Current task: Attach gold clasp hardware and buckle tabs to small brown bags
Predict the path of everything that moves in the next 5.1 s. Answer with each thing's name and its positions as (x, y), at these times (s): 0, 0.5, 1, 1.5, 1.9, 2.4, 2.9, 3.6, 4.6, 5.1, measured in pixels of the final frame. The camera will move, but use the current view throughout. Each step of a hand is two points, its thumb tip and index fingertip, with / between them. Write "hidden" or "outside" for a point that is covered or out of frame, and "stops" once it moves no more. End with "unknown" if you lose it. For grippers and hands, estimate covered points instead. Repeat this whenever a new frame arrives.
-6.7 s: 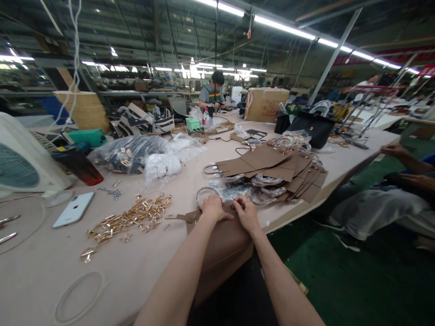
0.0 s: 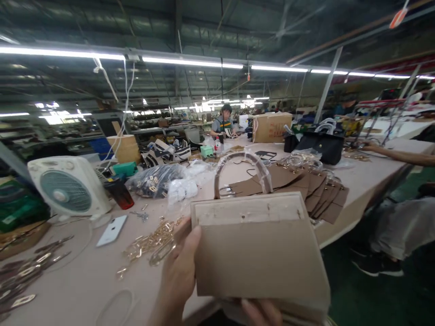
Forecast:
small brown handbag with beige lining: (257, 252) (230, 263) (231, 269) (226, 267) (229, 268) (229, 265) (229, 264) (226, 268) (225, 271) (229, 265)
small silver backing plate: hidden hidden hidden hidden hidden hidden hidden (235, 215) (216, 248) (218, 246)
left hand: (194, 224)/(194, 211) (199, 246)/(202, 238) (202, 256)/(197, 239) (199, 260)/(204, 246) (222, 252)/(219, 242) (220, 246)/(222, 244) (221, 246)/(220, 243) (224, 250)/(217, 240) (220, 248)/(217, 240) (222, 246)/(216, 237)

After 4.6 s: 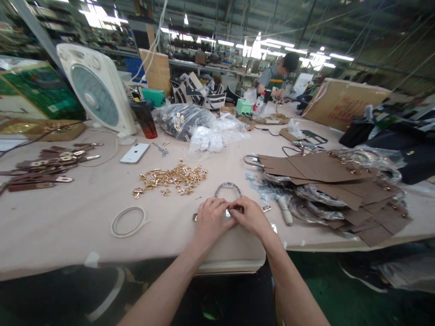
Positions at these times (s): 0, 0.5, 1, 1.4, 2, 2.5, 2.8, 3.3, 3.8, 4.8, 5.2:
small silver backing plate: hidden hidden hidden hidden hidden (272, 196) (259, 211) (253, 213) stops
left hand: (233, 216)/(233, 207) (236, 215)/(232, 203) (236, 217)/(233, 204) (249, 222)/(251, 212) (258, 221)/(254, 214) (258, 216)/(255, 215) (260, 223)/(254, 208) (261, 220)/(253, 210) (256, 220)/(253, 210) (259, 217)/(255, 214) (258, 217)/(256, 215)
right hand: (233, 211)/(229, 211) (284, 200)/(280, 198) (268, 203)/(267, 204) (268, 203)/(267, 204) (272, 204)/(267, 202) (274, 200)/(272, 195) (263, 213)/(259, 210) (256, 211)/(253, 209) (255, 211)/(253, 209) (259, 214)/(257, 213) (260, 213)/(257, 212)

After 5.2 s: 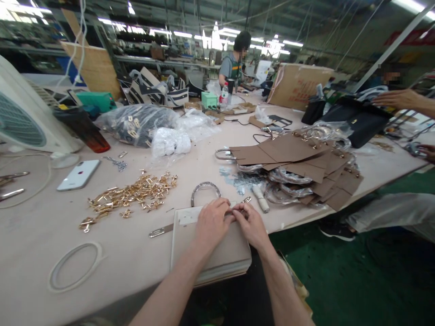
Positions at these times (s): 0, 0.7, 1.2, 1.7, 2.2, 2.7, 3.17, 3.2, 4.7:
small brown handbag with beige lining: (219, 246) (220, 243) (215, 243) (212, 247) (205, 247) (204, 248) (202, 252) (201, 252) (196, 256)
small silver backing plate: hidden hidden hidden hidden hidden (238, 192) (195, 212) (190, 215) (177, 231)
left hand: (234, 215)/(232, 213) (232, 216)/(232, 207) (233, 219)/(231, 207) (207, 224)/(203, 214) (192, 231)/(188, 218) (188, 235)/(184, 220) (182, 235)/(181, 227) (182, 234)/(181, 227) (184, 236)/(182, 217)
right hand: (235, 210)/(233, 210) (232, 210)/(231, 205) (295, 206)/(288, 205) (261, 208)/(257, 204) (246, 191)/(243, 188) (244, 192)/(245, 190) (191, 212)/(194, 212) (185, 215)/(188, 215) (177, 226)/(173, 219)

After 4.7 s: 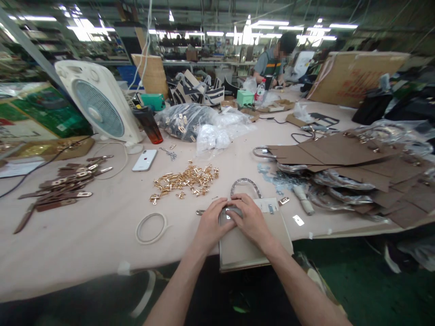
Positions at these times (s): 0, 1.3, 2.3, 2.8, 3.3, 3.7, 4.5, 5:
small brown handbag with beige lining: (246, 239) (259, 238) (256, 236) (258, 235) stops
white-handled hand tool: (303, 200) (297, 206) (280, 208) (288, 199) (272, 198) (282, 203) (279, 204) (280, 208)
left hand: (234, 220)/(232, 203) (273, 220)/(274, 211) (272, 221)/(272, 213) (277, 224)/(267, 201) (279, 224)/(265, 200) (278, 224)/(265, 200) (257, 219)/(255, 201) (255, 213)/(257, 208)
right hand: (229, 210)/(226, 204) (315, 188)/(306, 194) (289, 195)/(283, 207) (299, 180)/(292, 191) (272, 178)/(271, 190) (292, 186)/(287, 201) (289, 187)/(280, 199) (299, 193)/(284, 206)

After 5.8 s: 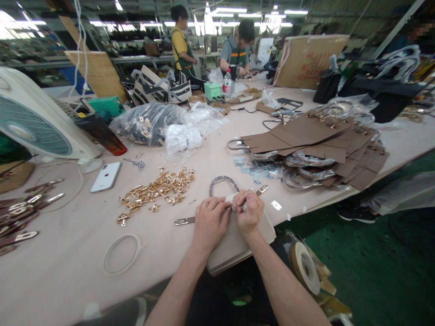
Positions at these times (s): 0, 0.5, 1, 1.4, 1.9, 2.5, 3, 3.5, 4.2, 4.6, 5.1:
small brown handbag with beige lining: (232, 235) (233, 235) (230, 235) (228, 234) (231, 236) (229, 237) (228, 242) stops
white-handled hand tool: (242, 206) (238, 200) (229, 194) (227, 203) (227, 203) (224, 205) (224, 215) (218, 209) (217, 206) (219, 210) (218, 211)
left hand: (228, 211)/(232, 206) (228, 213)/(231, 203) (226, 212)/(228, 201) (224, 212)/(226, 201) (230, 218)/(226, 202) (229, 217)/(226, 203) (230, 220)/(225, 205) stops
right hand: (249, 195)/(240, 209) (249, 182)/(242, 196) (228, 167)/(227, 182) (230, 179)/(228, 195) (229, 183)/(228, 199) (225, 182)/(226, 198) (230, 196)/(230, 214) (214, 194)/(216, 208) (211, 185)/(213, 201) (216, 192)/(220, 208) (218, 192)/(220, 208)

